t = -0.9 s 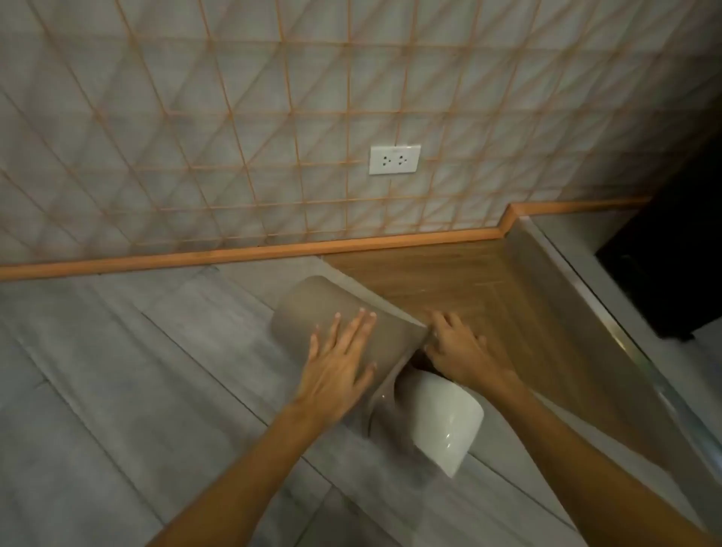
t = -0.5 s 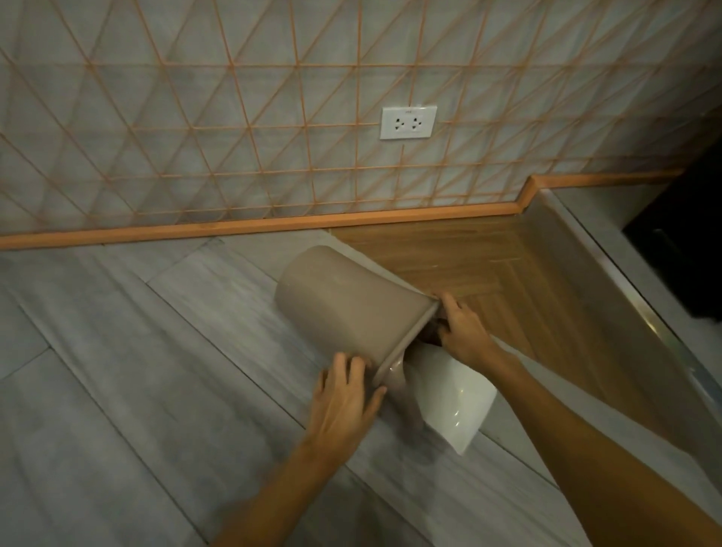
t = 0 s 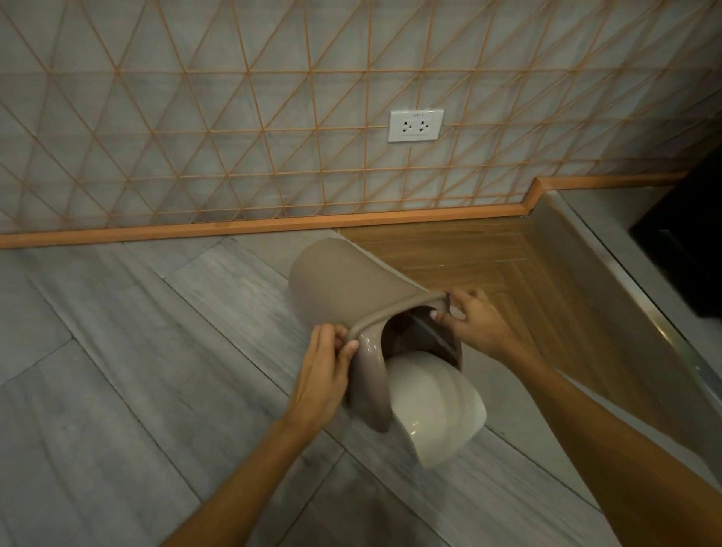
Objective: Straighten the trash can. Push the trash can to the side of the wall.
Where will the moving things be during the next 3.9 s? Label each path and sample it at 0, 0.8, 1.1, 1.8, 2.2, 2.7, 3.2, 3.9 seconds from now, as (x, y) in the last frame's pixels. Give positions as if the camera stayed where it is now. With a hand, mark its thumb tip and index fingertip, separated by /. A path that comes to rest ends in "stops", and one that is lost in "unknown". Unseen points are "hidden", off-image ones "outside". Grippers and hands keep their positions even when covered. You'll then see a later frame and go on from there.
brown trash can with white swing lid: (381, 336) (386, 315) (378, 314) (372, 311) (369, 313) (359, 278) (345, 226) (337, 205)
left hand: (354, 341)/(350, 340) (314, 240)/(314, 250) (310, 239)/(313, 256) (290, 248)/(276, 242) (374, 352)/(316, 273) (360, 301)/(312, 236) (337, 231)/(302, 175) (307, 217)/(296, 145)
right hand: (433, 312)/(440, 296) (419, 243)/(430, 247) (409, 230)/(419, 251) (440, 228)/(434, 226) (408, 356)/(438, 265) (390, 291)/(403, 232) (369, 225)/(378, 171) (373, 208)/(369, 143)

